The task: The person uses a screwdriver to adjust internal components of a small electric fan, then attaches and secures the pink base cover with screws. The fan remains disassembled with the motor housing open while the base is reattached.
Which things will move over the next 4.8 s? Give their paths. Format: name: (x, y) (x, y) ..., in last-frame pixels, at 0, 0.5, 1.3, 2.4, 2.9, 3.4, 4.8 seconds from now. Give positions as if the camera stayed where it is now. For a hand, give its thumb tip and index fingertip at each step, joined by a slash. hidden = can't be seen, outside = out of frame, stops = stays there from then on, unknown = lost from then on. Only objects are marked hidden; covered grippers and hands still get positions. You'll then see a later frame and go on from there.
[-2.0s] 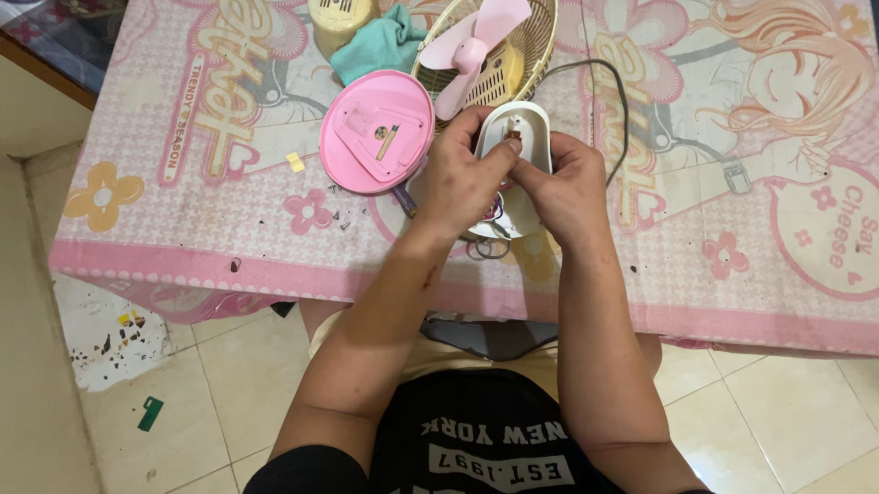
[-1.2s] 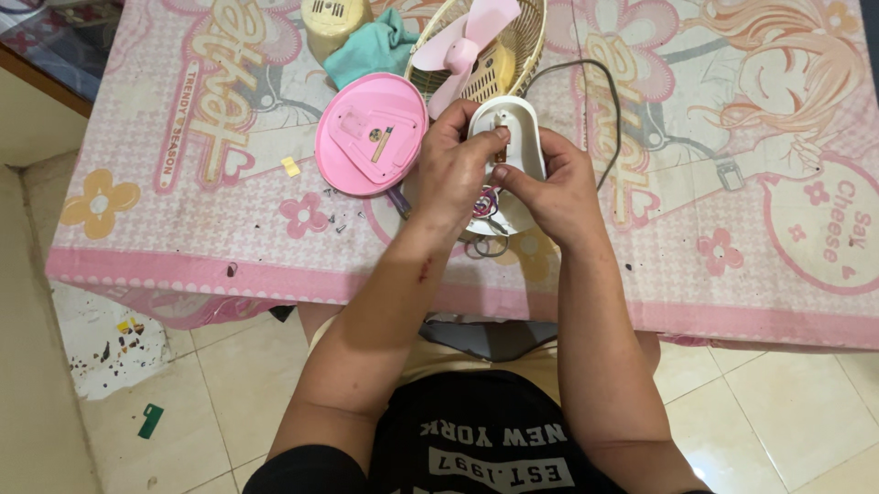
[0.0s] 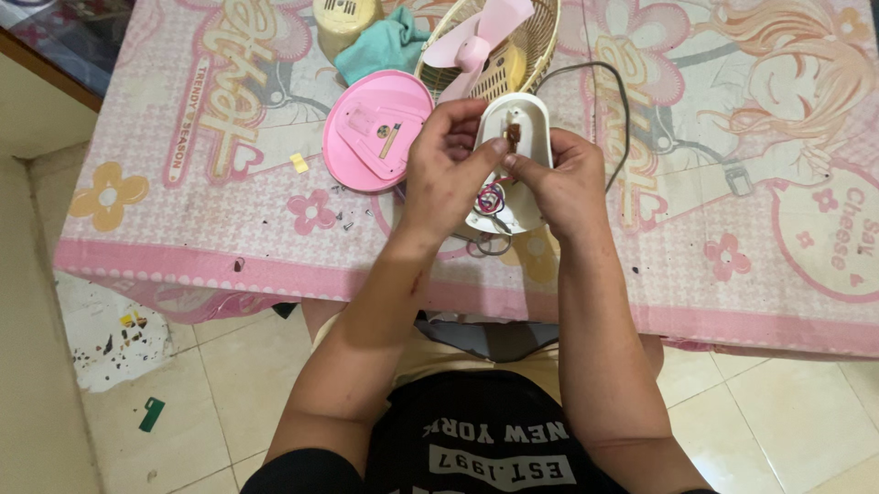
left hand: (502, 145)/(485, 108) (373, 190)/(374, 180) (363, 217)/(368, 209) (332, 216)/(338, 210) (355, 225)/(351, 220) (498, 152)/(496, 146) (501, 146)/(507, 128)

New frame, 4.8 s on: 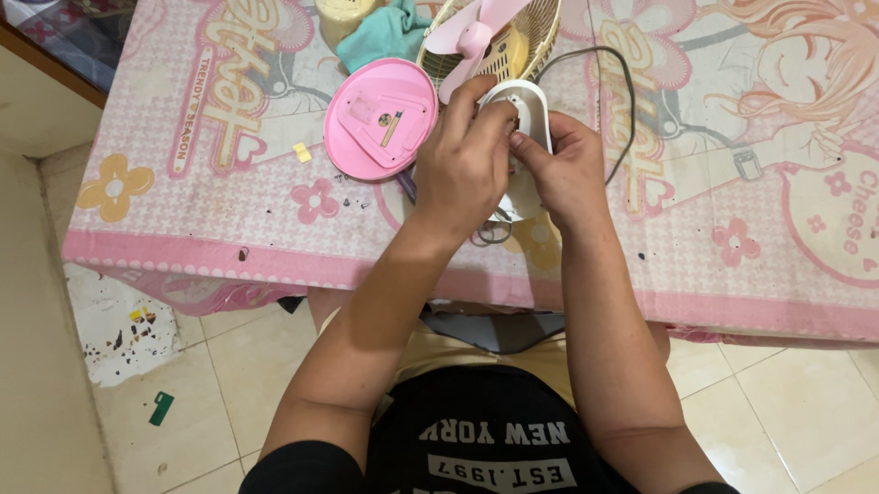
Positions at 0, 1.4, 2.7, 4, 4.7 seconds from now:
left hand: (503, 127)/(509, 108) (517, 121)/(511, 108) (509, 123)/(494, 118) (504, 129)/(497, 116) (504, 130)/(502, 113)

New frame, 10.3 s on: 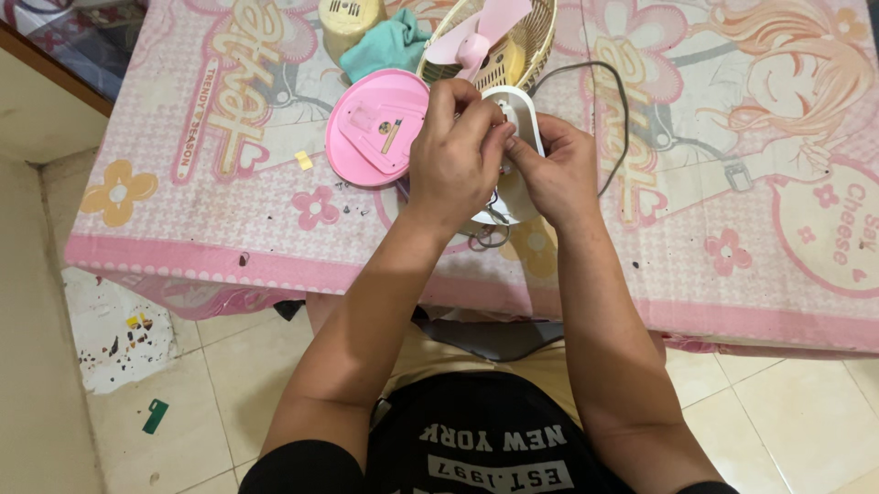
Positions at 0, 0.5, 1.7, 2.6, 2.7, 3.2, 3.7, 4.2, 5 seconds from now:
purple-handled screwdriver: hidden hidden hidden hidden hidden hidden hidden (454, 150) (482, 146)
left hand: (507, 128)/(497, 122) (506, 132)/(498, 104) (499, 123)/(504, 110) (507, 128)/(505, 108) (479, 125)/(473, 101) (414, 184)/(418, 165) (425, 177)/(412, 163) (443, 171)/(434, 160) (479, 181)/(472, 164)

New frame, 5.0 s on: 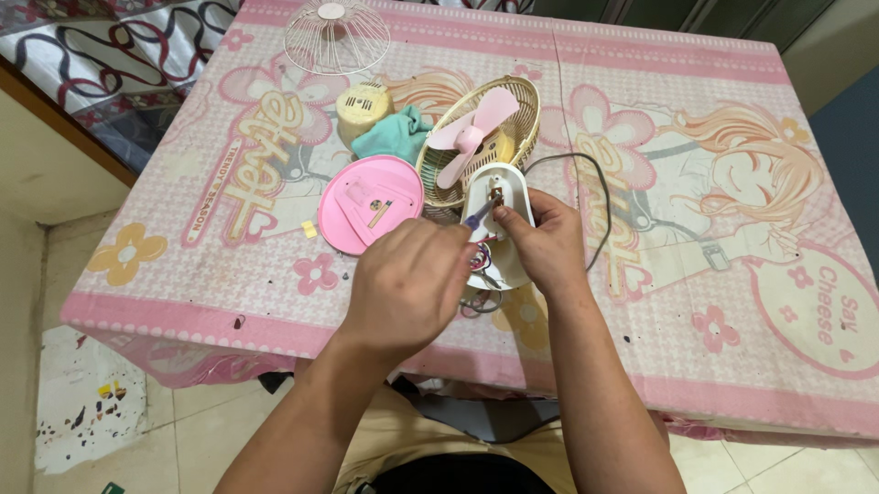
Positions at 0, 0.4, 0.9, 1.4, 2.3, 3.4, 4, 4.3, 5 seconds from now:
left hand: (472, 251)/(466, 235) (495, 257)/(481, 243) (491, 247)/(469, 263) (491, 255)/(476, 260) (493, 249)/(478, 252) (485, 255)/(489, 229) (493, 263)/(500, 230) (492, 258)/(500, 235) (494, 222)/(461, 211)

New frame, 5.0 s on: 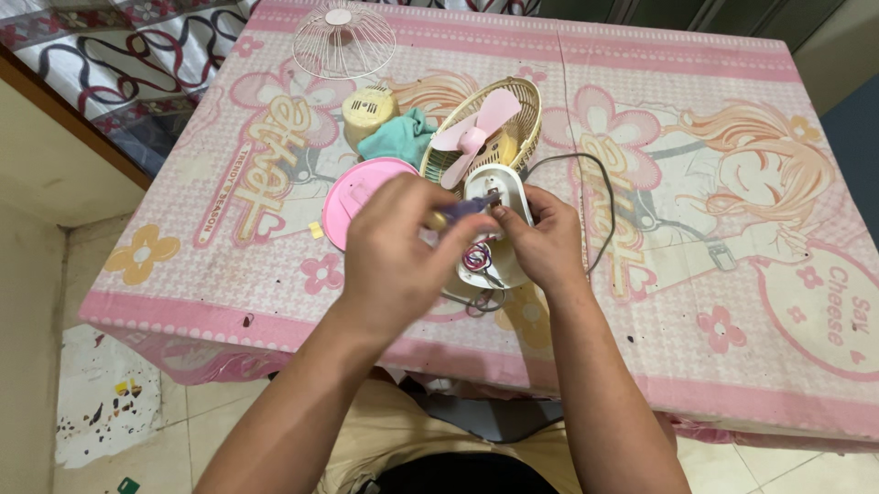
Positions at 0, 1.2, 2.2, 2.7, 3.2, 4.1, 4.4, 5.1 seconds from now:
purple-handled screwdriver: (464, 209) (390, 222) (311, 288) (357, 289) (377, 303) stops
left hand: (488, 221)/(456, 209) (498, 200)/(477, 198) (392, 270)/(395, 270) (436, 292)/(445, 274) (360, 275)/(370, 267) (434, 231)/(440, 223) (480, 205)/(474, 189) (493, 192)/(484, 184)
right hand: (498, 209)/(500, 192) (497, 214)/(497, 193) (495, 213)/(499, 192) (496, 212)/(501, 192) (496, 213)/(500, 192) (495, 212)/(504, 176) (497, 209)/(504, 175) (503, 208)/(507, 189)

